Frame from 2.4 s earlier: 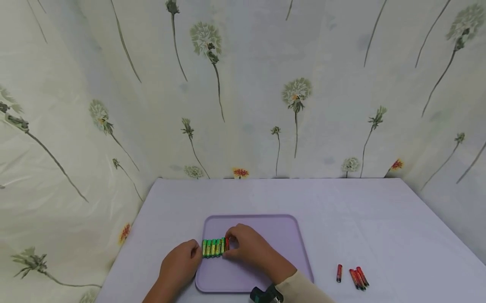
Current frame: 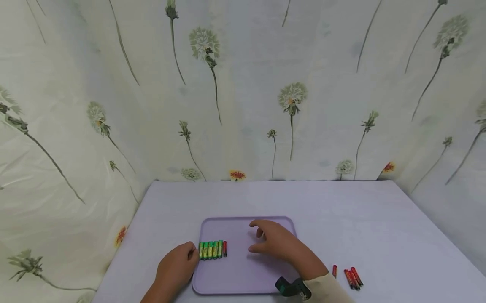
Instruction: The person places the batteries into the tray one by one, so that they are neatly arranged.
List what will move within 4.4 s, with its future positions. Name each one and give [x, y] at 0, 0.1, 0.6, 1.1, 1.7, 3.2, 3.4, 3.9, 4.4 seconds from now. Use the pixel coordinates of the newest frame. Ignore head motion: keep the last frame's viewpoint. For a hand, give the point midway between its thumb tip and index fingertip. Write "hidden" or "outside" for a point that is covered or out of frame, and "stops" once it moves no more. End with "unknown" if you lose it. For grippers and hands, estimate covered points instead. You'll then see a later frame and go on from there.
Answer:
right hand: [259, 235] [264, 233] [294, 233] [335, 240] [354, 258] [358, 273] [359, 273] stops

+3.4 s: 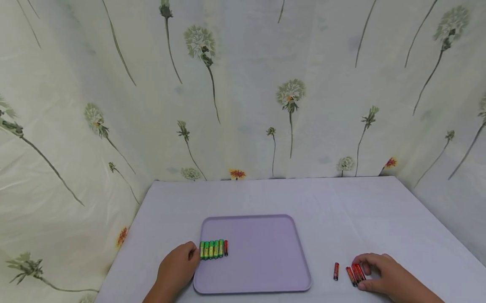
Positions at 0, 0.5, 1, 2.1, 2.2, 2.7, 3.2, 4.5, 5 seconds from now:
red and black battery: [361, 272] [362, 271] [362, 268] [327, 252] [322, 250] [302, 246] [278, 247] [229, 248] [228, 248]
right hand: [361, 270] [362, 270] [362, 267] [327, 251] [322, 250] [304, 246] [281, 247] [234, 249] [234, 249]

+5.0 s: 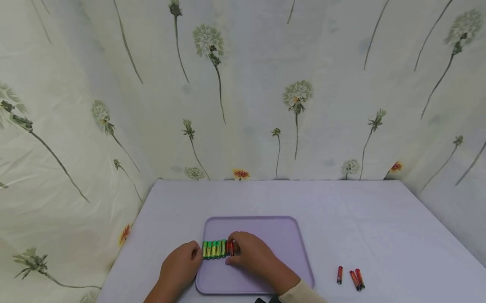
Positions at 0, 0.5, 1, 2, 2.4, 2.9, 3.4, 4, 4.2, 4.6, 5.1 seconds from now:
red and black battery: [232, 248] [232, 248] [231, 247] [231, 248] [233, 249] [242, 249] stops
right hand: [237, 249] [237, 249] [238, 248] [236, 249] [237, 247] [252, 238] [273, 236] [322, 240] [336, 247] [349, 261] [357, 271]

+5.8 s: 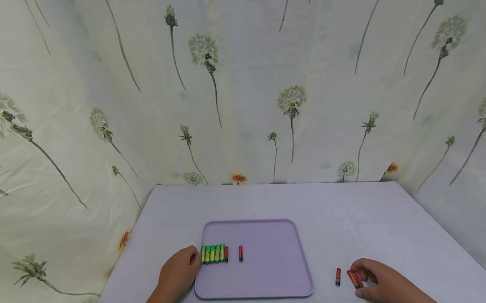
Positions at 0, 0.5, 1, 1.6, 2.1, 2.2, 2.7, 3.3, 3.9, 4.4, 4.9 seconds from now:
red and black battery: [241, 253] [241, 253] [241, 253] [241, 253] [241, 253] [241, 253] [241, 253] [238, 253] [230, 253] stops
red and black battery: [358, 279] [359, 279] [352, 266] [311, 251] [284, 253] [280, 253] [259, 255] [242, 252] [232, 252] stops
right hand: [358, 277] [359, 276] [351, 265] [313, 252] [288, 254] [285, 255] [263, 257] [248, 253] [239, 252] stops

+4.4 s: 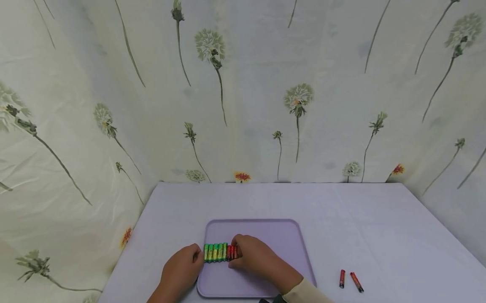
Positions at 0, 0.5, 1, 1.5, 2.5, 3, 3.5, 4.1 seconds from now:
right hand: [241, 253] [243, 250] [253, 248] [276, 244] [355, 260] [359, 274] stops

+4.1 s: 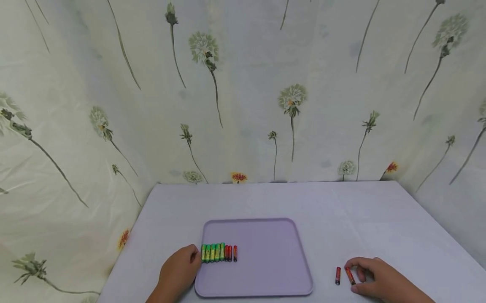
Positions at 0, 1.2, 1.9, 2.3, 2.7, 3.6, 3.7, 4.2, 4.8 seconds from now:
red and black battery: [350, 276] [335, 255] [304, 242] [284, 239] [267, 239] [242, 248] [242, 248] [239, 251] [236, 251]
right hand: [354, 274] [337, 253] [309, 240] [290, 238] [273, 237] [249, 247] [249, 247] [246, 250] [244, 250]

